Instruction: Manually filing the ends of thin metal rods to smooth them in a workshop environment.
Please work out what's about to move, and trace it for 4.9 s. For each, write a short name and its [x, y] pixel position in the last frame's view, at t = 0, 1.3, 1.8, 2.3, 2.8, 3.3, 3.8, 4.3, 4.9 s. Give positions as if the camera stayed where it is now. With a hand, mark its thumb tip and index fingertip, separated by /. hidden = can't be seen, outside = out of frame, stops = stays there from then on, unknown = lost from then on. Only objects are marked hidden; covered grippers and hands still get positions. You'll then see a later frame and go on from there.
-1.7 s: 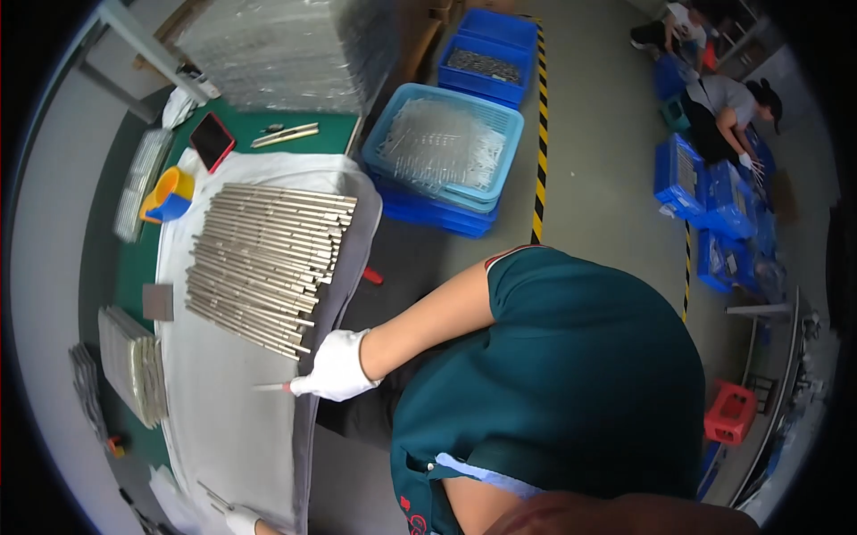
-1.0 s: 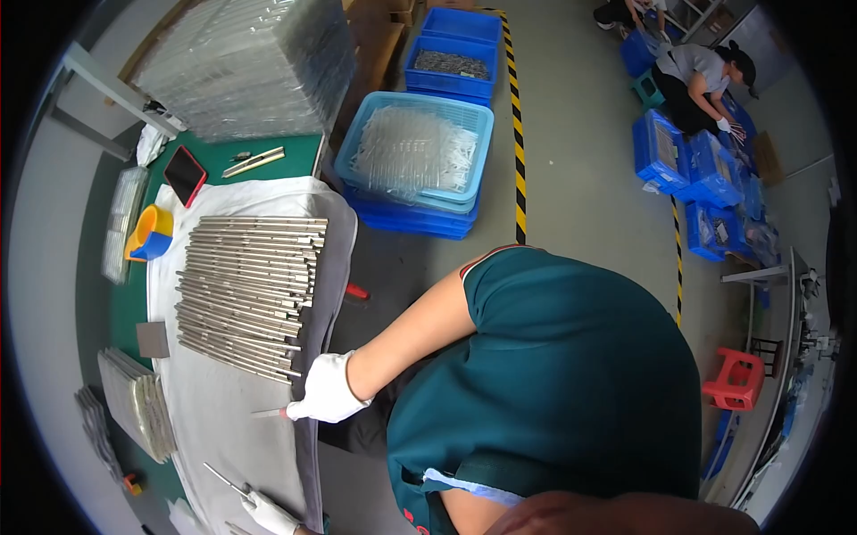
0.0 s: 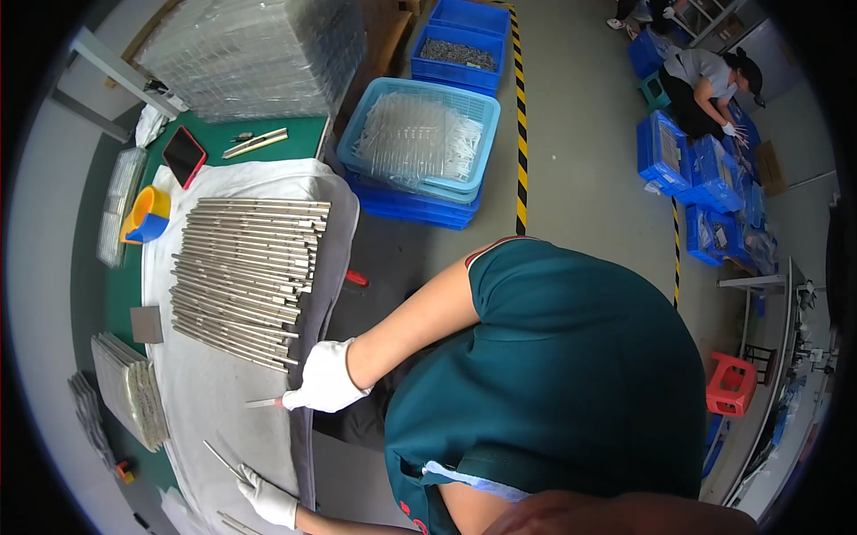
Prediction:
flat hand file with pink handle: [270, 403] [273, 399] [285, 388] [290, 376] [301, 398] [293, 398] [293, 393] [305, 397] [292, 398]
thin metal rod: [245, 481] [245, 476] [268, 476] [316, 450] [325, 455] [325, 460] [326, 462] [320, 455] [320, 457]
left hand: [242, 469]/[236, 475] [243, 473]/[235, 469] [259, 466]/[253, 464] [303, 438]/[323, 434] [306, 439]/[308, 429] [310, 440]/[304, 433] [311, 441]/[305, 433] [304, 442]/[311, 430] [301, 441]/[307, 428]
right hand: [315, 401]/[285, 401] [313, 398]/[291, 400] [331, 383]/[289, 383] [340, 366]/[300, 376] [338, 377]/[302, 395] [333, 377]/[297, 403] [337, 371]/[305, 391] [342, 377]/[306, 398] [334, 374]/[300, 401]

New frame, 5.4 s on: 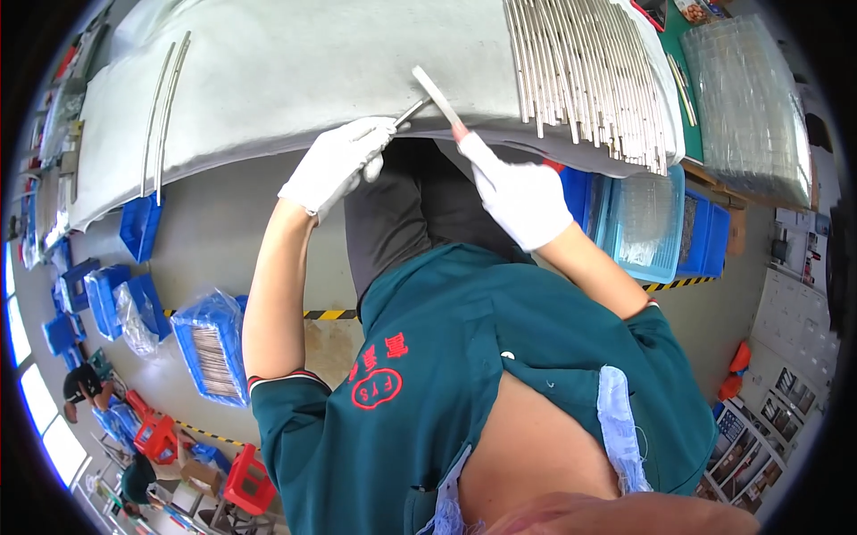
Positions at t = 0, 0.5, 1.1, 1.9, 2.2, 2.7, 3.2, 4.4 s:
flat hand file with pink handle: [451, 116] [460, 101] [432, 86] [431, 74] [448, 91] [428, 75] [450, 98] [480, 108]
thin metal rod: [359, 156] [411, 179] [417, 183] [413, 178] [429, 124] [541, 73] hidden hidden
thin metal rod: [167, 116] [167, 116] [167, 116] [167, 116] [167, 116] [167, 116] [173, 100] [373, 157]
left hand: [387, 132]/[398, 135] [419, 139]/[427, 129] [425, 142]/[430, 130] [418, 141]/[426, 130] [455, 128]/[472, 100] [568, 83]/[587, 84] [219, 60]/[192, 62] [401, 129]/[412, 145]
right hand: [486, 168]/[463, 131] [489, 168]/[475, 139] [464, 154]/[438, 103] [458, 147]/[451, 126] [463, 158]/[460, 137] [459, 155]/[454, 132] [472, 161]/[463, 144] [497, 166]/[484, 122]

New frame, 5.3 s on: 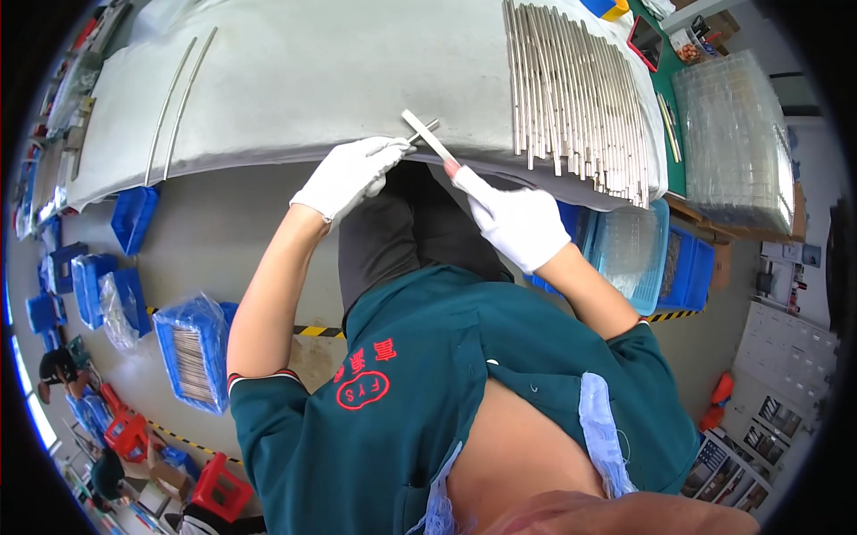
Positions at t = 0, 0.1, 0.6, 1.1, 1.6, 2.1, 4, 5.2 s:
flat hand file with pink handle: [443, 154] [431, 130] [451, 160] [451, 132] [437, 137] [467, 147] [434, 132] [435, 123]
thin metal rod: [362, 177] [361, 174] [360, 173] [361, 174] [360, 171] [371, 183] [372, 178] [413, 211]
left hand: [398, 150]/[406, 154] [398, 152]/[406, 152] [398, 150]/[408, 152] [398, 151]/[407, 151] [397, 148]/[406, 151] [403, 151]/[409, 161] [410, 149]/[416, 152] [426, 159]/[431, 151]
right hand: [476, 195]/[448, 157] [466, 185]/[437, 143] [488, 202]/[460, 170] [483, 189]/[461, 151] [475, 194]/[452, 160] [482, 199]/[471, 160] [469, 192]/[447, 153] [463, 190]/[448, 135]

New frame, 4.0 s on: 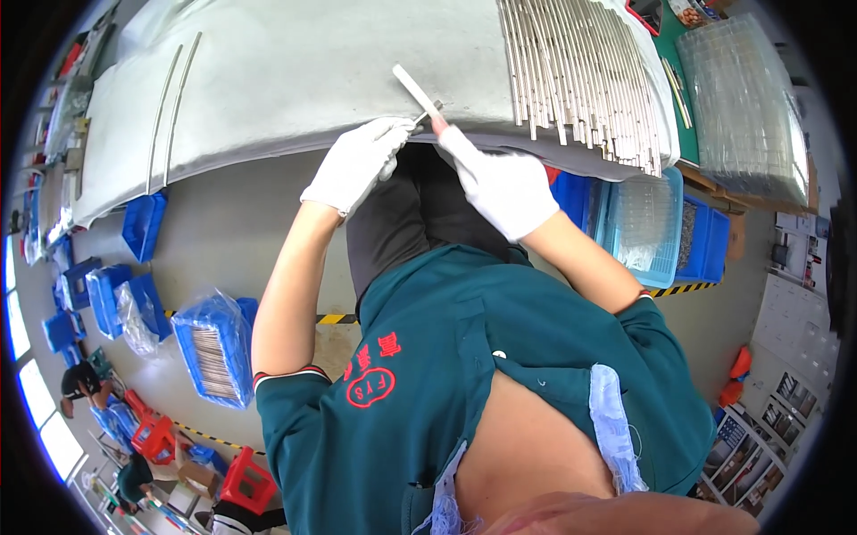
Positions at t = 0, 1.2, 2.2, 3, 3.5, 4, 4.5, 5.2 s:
flat hand file with pink handle: [430, 110] [430, 101] [455, 105] [438, 92] [454, 101] [464, 98] [481, 115] [456, 135]
thin metal rod: [367, 163] [408, 193] [399, 169] [520, 70] hidden hidden hidden hidden
thin metal rod: [177, 107] [177, 107] [177, 107] [177, 107] [175, 107] [270, 73] [375, 166] [370, 163]
left hand: [406, 130]/[413, 132] [425, 138]/[429, 130] [432, 133]/[443, 126] [538, 74]/[559, 57] [211, 74]/[193, 79] [281, 58]/[281, 59] [384, 149]/[396, 161] [410, 129]/[416, 140]
right hand: [472, 168]/[445, 130] [466, 167]/[444, 112] [466, 169]/[463, 133] [465, 175]/[463, 154] [475, 164]/[466, 130] [472, 161]/[469, 110] [499, 174]/[491, 125] [494, 181]/[466, 142]

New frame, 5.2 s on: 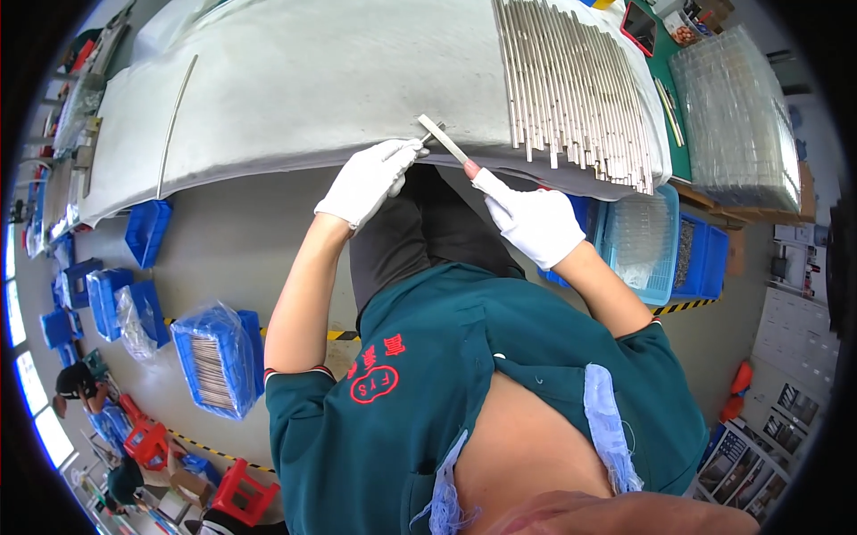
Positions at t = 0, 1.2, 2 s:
flat hand file with pink handle: [459, 155] [463, 162] [451, 137]
right hand: [494, 200]/[468, 162] [497, 204]/[473, 171] [479, 183]/[456, 147]

